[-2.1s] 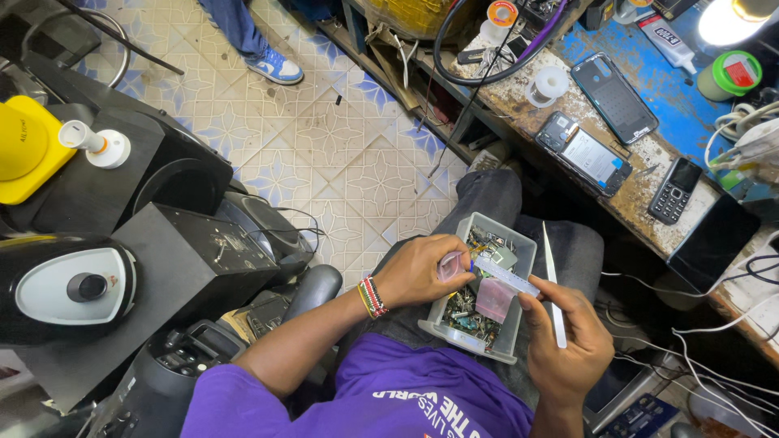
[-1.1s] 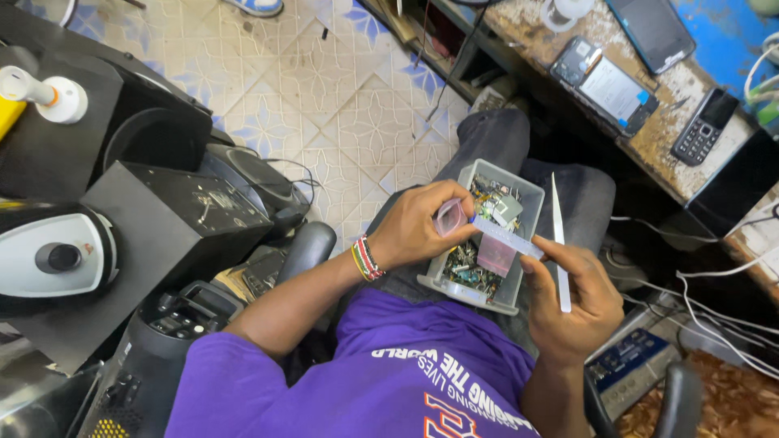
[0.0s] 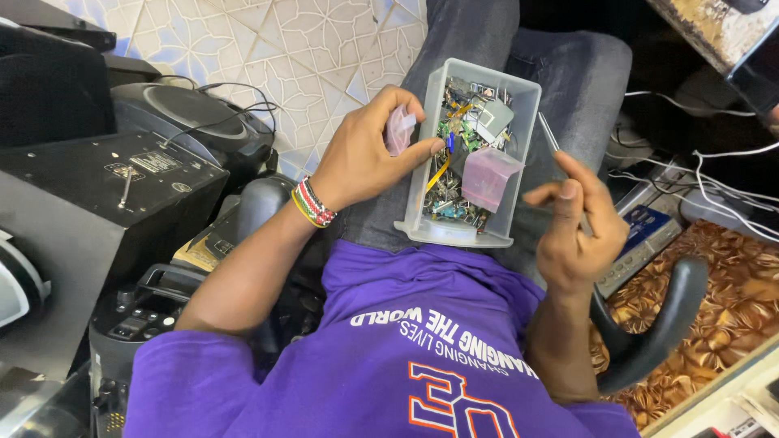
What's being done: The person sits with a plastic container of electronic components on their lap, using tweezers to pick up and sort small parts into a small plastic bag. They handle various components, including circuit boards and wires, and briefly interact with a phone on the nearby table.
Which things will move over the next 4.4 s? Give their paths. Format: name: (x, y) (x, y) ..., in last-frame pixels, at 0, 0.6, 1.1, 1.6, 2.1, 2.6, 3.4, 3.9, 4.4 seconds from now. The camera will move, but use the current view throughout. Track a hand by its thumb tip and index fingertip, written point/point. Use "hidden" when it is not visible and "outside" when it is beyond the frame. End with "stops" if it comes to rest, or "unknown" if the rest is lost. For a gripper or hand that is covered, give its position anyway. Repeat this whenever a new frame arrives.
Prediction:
metal tweezers: (564, 168) (473, 164) (456, 137) (474, 121) (481, 118) (499, 138) (522, 200) (517, 220) (455, 236)
pink plastic bag with red print: (489, 179) (462, 182) (458, 184) (469, 181) (478, 173) (481, 166) (439, 185) (438, 185) (427, 178)
long orange flex cable: (438, 172) (438, 172) (429, 182) (441, 156) (463, 170) (418, 151) stops
left hand: (438, 150)/(418, 119) (430, 162)/(418, 128) (422, 167)/(415, 127) (431, 167)/(414, 132) (428, 165)/(412, 133) stops
right hand: (569, 182)/(550, 160) (459, 200)/(460, 189) (430, 187)/(439, 158) (432, 183)/(455, 143) (447, 161)/(462, 138) (461, 190)/(480, 156) (505, 215)/(499, 204) (517, 229)/(503, 218) (441, 267)/(442, 243)

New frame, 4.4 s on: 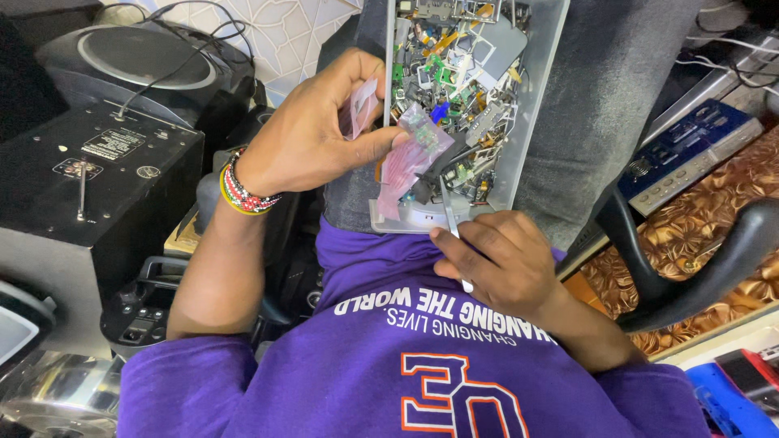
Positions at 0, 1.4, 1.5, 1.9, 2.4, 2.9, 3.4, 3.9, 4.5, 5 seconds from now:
metal tweezers: (453, 226) (466, 225) (475, 231) (476, 231) (520, 197) (471, 186) (539, 158) (471, 148) (549, 159) (527, 205)
right hand: (437, 268)/(437, 236) (455, 263)/(452, 232) (466, 269)/(462, 240) (469, 273)/(465, 242) (520, 228)/(510, 202) (450, 225)/(451, 193) (540, 211)/(532, 170) (453, 194)/(452, 150) (547, 180)/(535, 143) (535, 232)/(509, 198)

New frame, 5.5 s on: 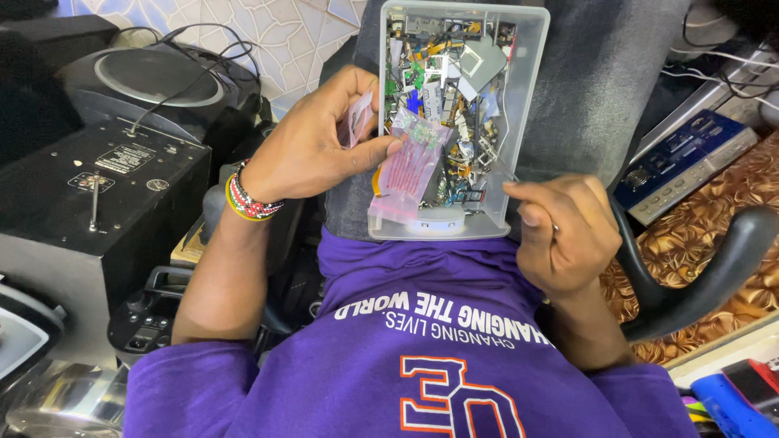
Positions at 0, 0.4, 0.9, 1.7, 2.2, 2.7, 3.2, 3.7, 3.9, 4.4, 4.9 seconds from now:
metal tweezers: (526, 192) (544, 191) (549, 130) (551, 130) (533, 102) (527, 135) (561, 148) (537, 140) (547, 103) (530, 122) (455, 91)
pink plastic bag with red print: (409, 167) (408, 169) (407, 173) (405, 175) (399, 176) (394, 174) (396, 173) (396, 171) (395, 173) (391, 171) (380, 177)
flat grey plate: (482, 63) (482, 63) (482, 63) (465, 37) (475, 70) hidden hidden hidden hidden hidden hidden
short orange flex cable: (430, 56) (430, 56) (430, 56) (430, 56) (430, 56) (430, 56) (430, 56) (430, 56) (430, 56) (470, 94) hidden
right hand: (534, 212)/(509, 190) (582, 227)/(544, 199) (602, 144)/(567, 133) (571, 148)/(576, 143) (572, 107)/(545, 102) (565, 140)/(539, 133) (600, 171)/(578, 156) (578, 145)/(543, 143) (585, 133)/(554, 104) (578, 132)/(540, 126) (481, 128)/(461, 96)

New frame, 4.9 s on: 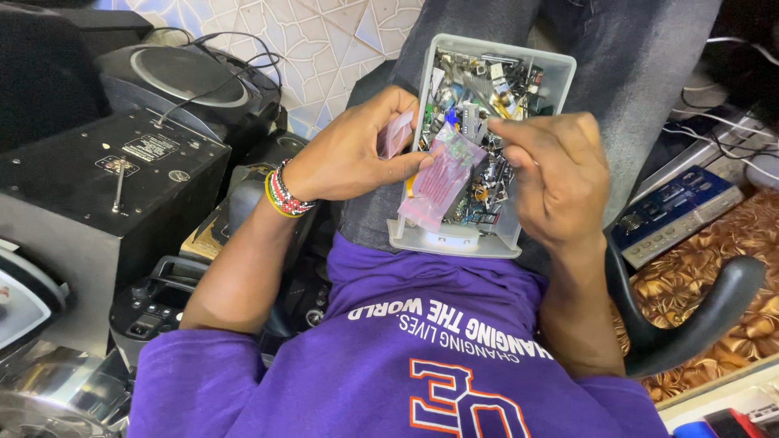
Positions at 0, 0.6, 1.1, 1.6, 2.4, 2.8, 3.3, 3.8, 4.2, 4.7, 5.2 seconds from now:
metal tweezers: (493, 117) (466, 125) (519, 163) (532, 208) (534, 223) (509, 210) (464, 236) (479, 229) (541, 240) (565, 259) (546, 301)
clear plastic container of electronic parts: (480, 146) (478, 146) (479, 146) (470, 160) (475, 145) (477, 138) (479, 138) (479, 138) (476, 141) (465, 173) (465, 173)
small pink plastic bag: (396, 135) (395, 135) (396, 136) (395, 134) (400, 126) (398, 126) (399, 125) (398, 126) (394, 128) (356, 161) (452, 273)
pink plastic bag with red print: (441, 178) (437, 185) (435, 178) (453, 248) (453, 248) (478, 213) (470, 206) stops
narrow component tape strip: hidden hidden hidden hidden hidden hidden hidden hidden hidden (345, 234) (398, 239)
left hand: (428, 162)/(412, 132) (429, 163)/(412, 130) (430, 165)/(411, 132) (424, 166)/(410, 129) (424, 155)/(415, 114) (429, 154)/(408, 123) (432, 153)/(410, 125) (431, 154)/(412, 122) (434, 160)/(412, 123) (406, 188)/(404, 154) (476, 255)/(473, 251)
right hand: (515, 152)/(495, 122) (481, 161)/(463, 130) (545, 190)/(516, 162) (565, 213)/(532, 208) (518, 221)/(513, 209) (512, 211)/(503, 206) (468, 244)/(456, 232) (483, 233)/(471, 224) (580, 248)/(547, 227) (611, 235)/(567, 240) (497, 285)/(509, 256)

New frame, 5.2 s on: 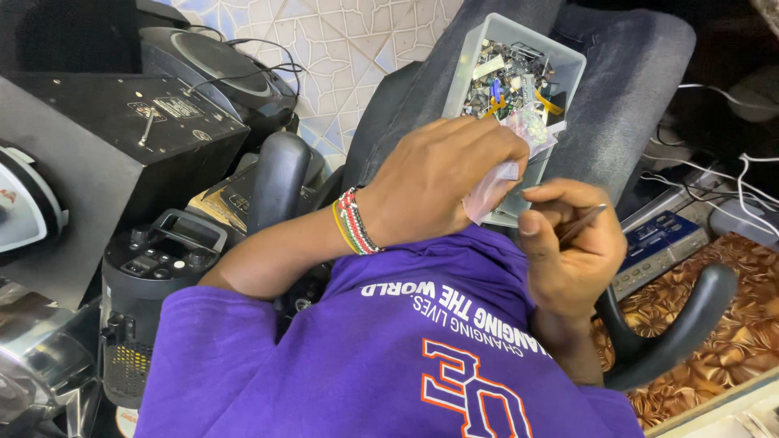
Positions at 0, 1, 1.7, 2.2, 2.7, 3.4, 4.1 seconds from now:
metal tweezers: (570, 230) (573, 215) (584, 228) (589, 225) (584, 226) (574, 230) (566, 236)
small pink plastic bag: (491, 192) (496, 201) (490, 214) (486, 229) (483, 231) (492, 220) (481, 197)
narrow component tape strip: (445, 159) (531, 182) (530, 180) (528, 182) (532, 181) (531, 167) (527, 171)
left hand: (514, 175)/(514, 168) (525, 247)/(540, 173) (517, 190)/(529, 189) (514, 192)/(541, 184) (516, 194)/(546, 179) (519, 180)/(548, 162) (511, 188)/(539, 159)
right hand: (527, 211)/(536, 195) (563, 181)/(560, 186) (548, 187)/(572, 161) (554, 179)/(565, 174) (546, 186)/(572, 156) (533, 186)/(554, 162) (535, 197)/(537, 179)

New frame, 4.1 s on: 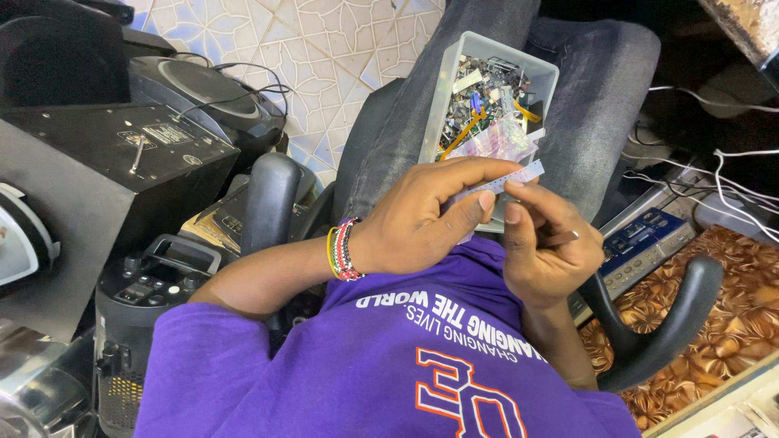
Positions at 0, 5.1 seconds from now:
metal tweezers: (548, 241) outside
small pink plastic bag: (463, 209) outside
left hand: (489, 200)/(516, 169) outside
right hand: (516, 205)/(517, 188) outside

